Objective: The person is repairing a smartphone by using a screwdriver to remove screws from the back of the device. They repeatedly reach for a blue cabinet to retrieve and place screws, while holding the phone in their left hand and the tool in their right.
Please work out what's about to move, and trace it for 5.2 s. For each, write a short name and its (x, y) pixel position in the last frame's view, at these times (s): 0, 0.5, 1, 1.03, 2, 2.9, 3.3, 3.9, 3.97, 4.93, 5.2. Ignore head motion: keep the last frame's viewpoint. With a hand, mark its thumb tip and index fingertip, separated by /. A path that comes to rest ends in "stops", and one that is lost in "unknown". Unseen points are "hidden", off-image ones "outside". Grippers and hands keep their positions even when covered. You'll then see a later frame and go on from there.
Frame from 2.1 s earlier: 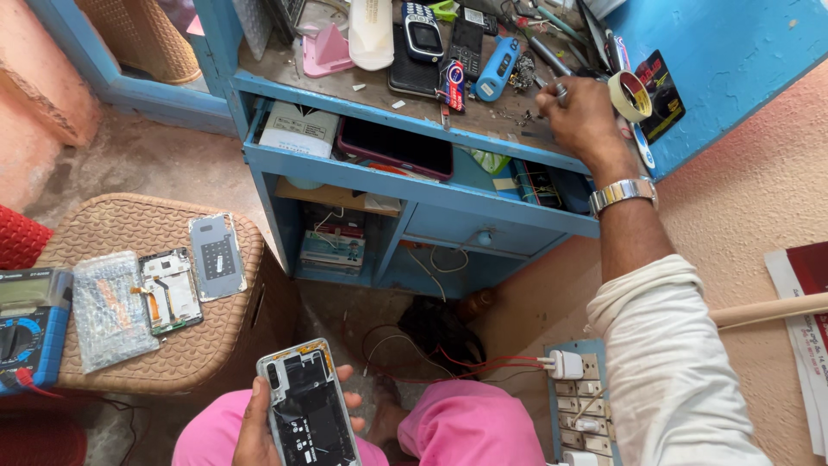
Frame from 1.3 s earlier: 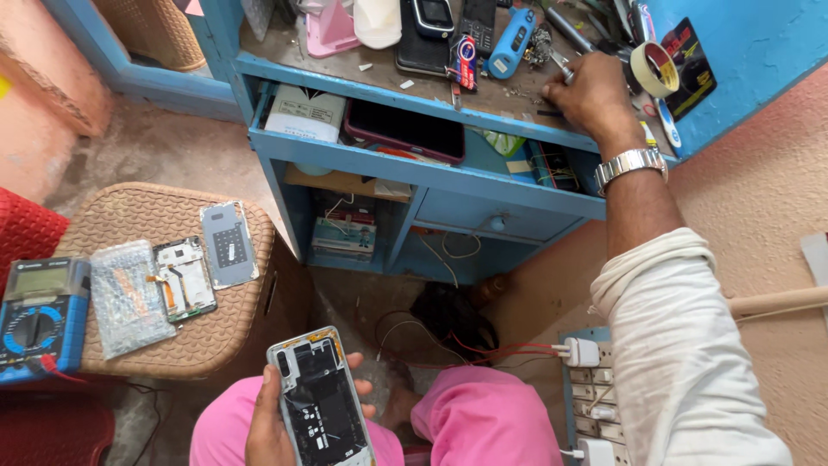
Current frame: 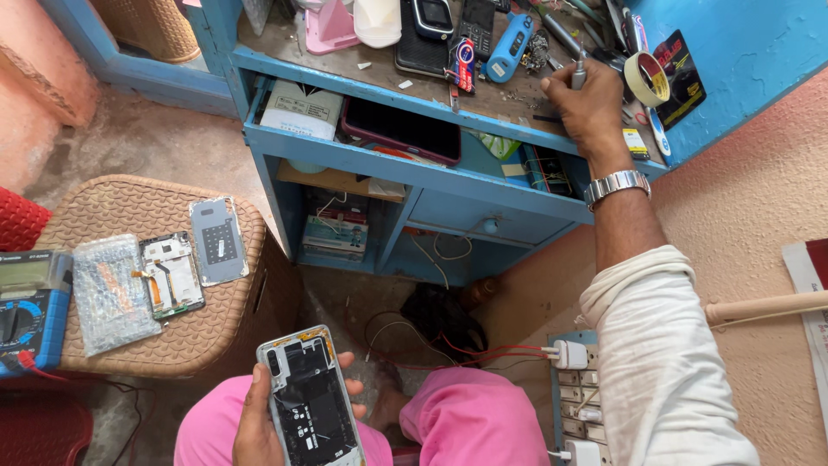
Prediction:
small precision screwdriver: (578, 74) (565, 80) (533, 89) (529, 87) (527, 80) (542, 82) (509, 83) (510, 88) (514, 88) (510, 81) (492, 78)
right hand: (545, 81)/(554, 83) (541, 88)/(543, 85) (507, 97)/(510, 91) (504, 97)/(508, 90) (500, 91)/(503, 83) (522, 90)/(525, 86) (491, 100)/(498, 96) (495, 93)/(508, 92) (495, 90)/(508, 89) (489, 94)/(496, 89) (465, 82)/(474, 83)

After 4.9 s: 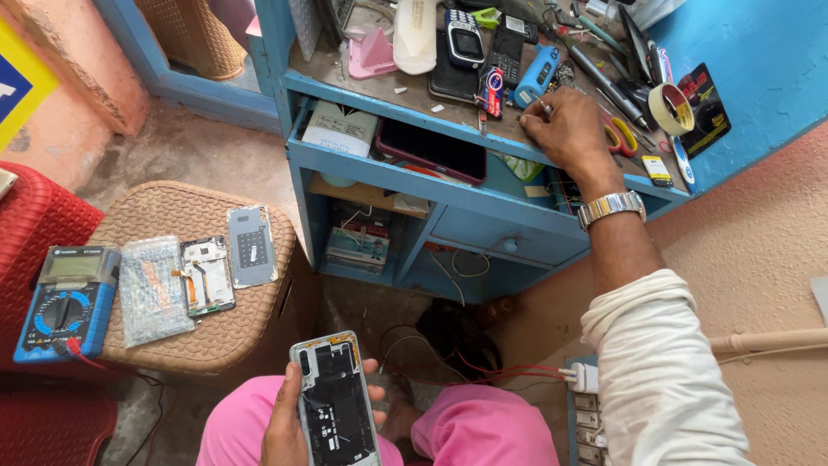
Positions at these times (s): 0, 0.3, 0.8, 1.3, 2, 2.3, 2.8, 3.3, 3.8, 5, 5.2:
smartphone with back cover removed: (335, 401) (337, 403) (336, 404) (333, 404) (332, 402) (330, 403) (339, 408) (397, 430) (409, 451) (407, 441) (405, 440)
small precision screwdriver: (543, 107) (527, 104) (476, 118) (615, 109) (604, 114) (591, 110) (627, 132) (461, 429) outside (456, 447) (451, 447)
left hand: (288, 366)/(345, 347) (290, 365)/(349, 347) (288, 365)/(347, 348) (288, 371)/(342, 351) (285, 370)/(339, 349) (283, 371)/(338, 350) (313, 372)/(356, 360) (398, 400)/(411, 375) (408, 413)/(419, 420) (403, 407)/(416, 411) (402, 409)/(415, 413)
right hand: (522, 119)/(529, 114) (500, 107)/(508, 108) (465, 117)/(467, 107) (587, 97)/(589, 104) (585, 122)/(587, 115) (575, 123)/(581, 118) (606, 120)/(607, 132) (428, 408)/(431, 401) (426, 433)/(430, 420) (446, 458)/(458, 437) (442, 453)/(452, 435)

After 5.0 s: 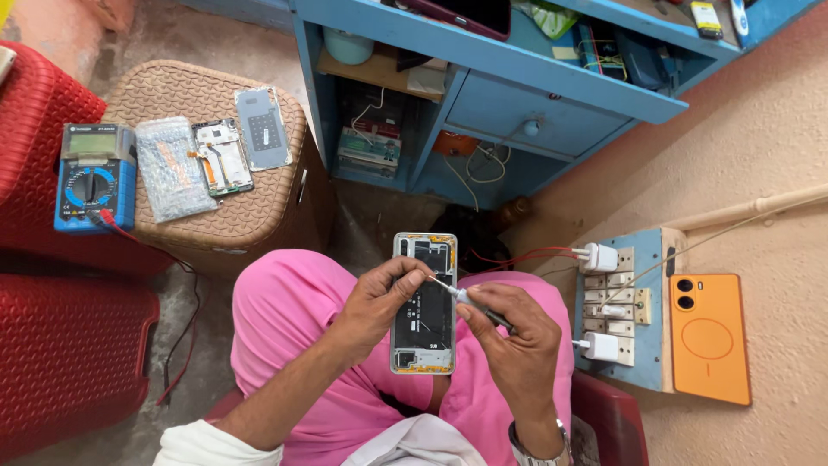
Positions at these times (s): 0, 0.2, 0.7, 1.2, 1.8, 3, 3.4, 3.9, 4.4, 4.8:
right hand: (462, 310)/(473, 291) (458, 306)/(467, 290) (458, 307)/(464, 291) (475, 293)/(480, 280) (468, 291)/(473, 277) (466, 295)/(471, 281) (464, 301)/(468, 284) (477, 289)/(483, 277) (467, 292)/(471, 277) (466, 290)/(473, 275)

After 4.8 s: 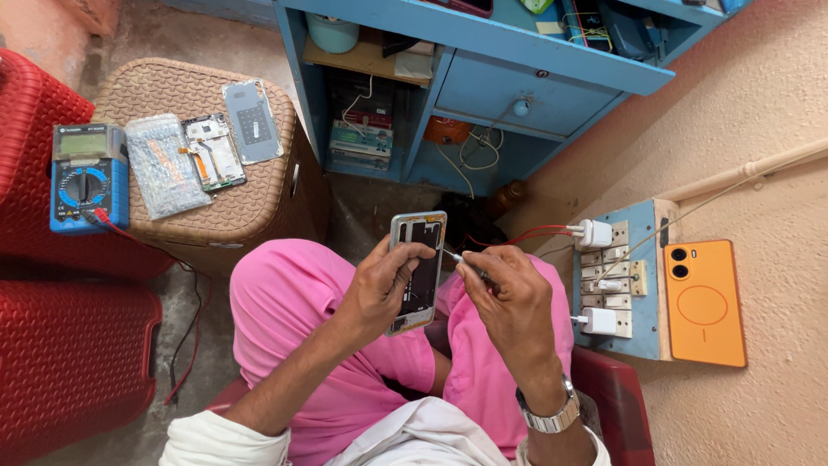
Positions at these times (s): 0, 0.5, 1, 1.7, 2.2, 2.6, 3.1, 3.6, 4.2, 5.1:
smartphone with back cover removed: (417, 273) (407, 264) (407, 259) (407, 257) (409, 258) (410, 259) (397, 265) (378, 273) stops
small precision screwdriver: (466, 263) (460, 255) (460, 251) (461, 251) (465, 252) (465, 252) (476, 239) outside outside outside
left hand: (415, 263)/(427, 252) (404, 251)/(419, 244) (400, 257)/(417, 243) (400, 256)/(417, 241) (399, 262)/(421, 245) (398, 265)/(422, 242) (397, 248)/(410, 232) (376, 251)/(380, 233) (374, 259)/(379, 243) (372, 259)/(377, 241)
right hand: (461, 268)/(467, 253) (452, 263)/(467, 239) (448, 247)/(459, 234) (450, 248)/(462, 228) (454, 241)/(463, 221) (452, 249)/(464, 225) (468, 241)/(474, 213) outside outside outside

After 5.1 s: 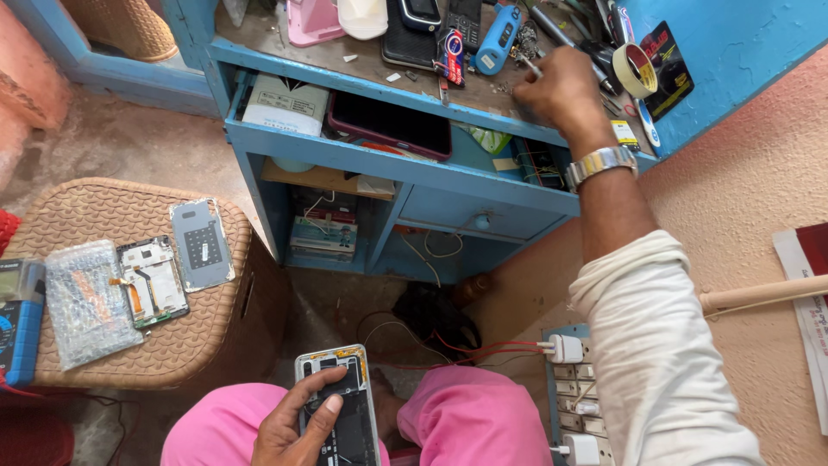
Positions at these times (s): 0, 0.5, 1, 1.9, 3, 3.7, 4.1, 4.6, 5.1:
smartphone with back cover removed: (338, 412) (337, 412) (335, 414) (363, 434) (382, 435) (376, 430) (378, 430) (379, 420) (374, 411)
small precision screwdriver: (534, 70) (531, 68) (525, 62) (413, 408) (427, 448) (426, 446) (401, 428) (393, 420) (396, 418)
left hand: (335, 401)/(342, 375) (334, 401)/(340, 374) (328, 402)/(338, 375) (356, 398)/(373, 396) (370, 403)/(384, 406) (368, 402)/(387, 407) (370, 417)/(390, 404) (364, 425)/(390, 402) (379, 445)/(390, 398)
right hand: (520, 90)/(530, 86) (512, 93)/(526, 88) (509, 92)/(525, 84) (384, 402)/(388, 394) (418, 456)/(426, 430) (415, 450)/(425, 426) (395, 432)/(403, 410) (385, 425)/(392, 402) (389, 422)/(396, 402)

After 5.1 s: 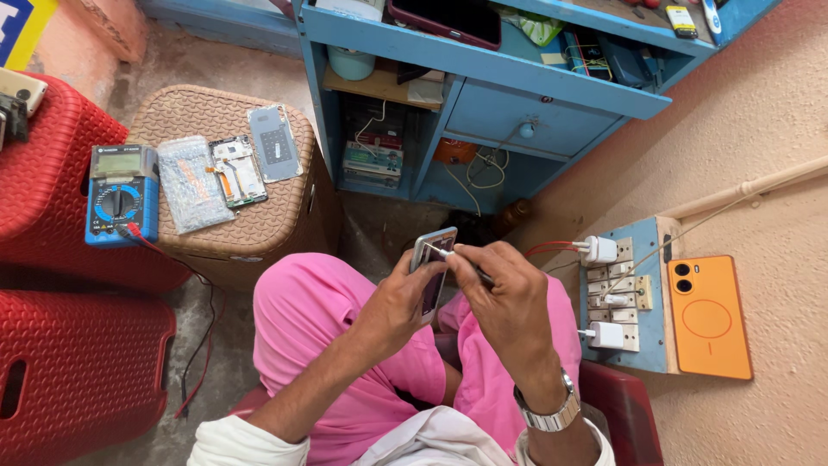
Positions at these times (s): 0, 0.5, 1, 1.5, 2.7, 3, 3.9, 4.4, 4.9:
small precision screwdriver: (457, 260) (453, 263) (452, 266) (459, 268) (458, 269) (462, 272) (467, 274) (468, 273) (493, 259)
left hand: (435, 306)/(445, 263) (428, 306)/(444, 265) (423, 307)/(442, 265) (427, 301)/(444, 262) (422, 297)/(448, 263) (420, 300)/(446, 264) (421, 296)/(446, 261) (414, 298)/(443, 265) (411, 276)/(404, 224)
right hand: (451, 263)/(457, 248) (452, 268)/(460, 257) (449, 271)/(455, 253) (450, 269)/(452, 254) (457, 270)/(458, 260) (458, 266)/(457, 259) (455, 271)/(456, 257) (451, 277)/(456, 260) (480, 266)/(478, 259)

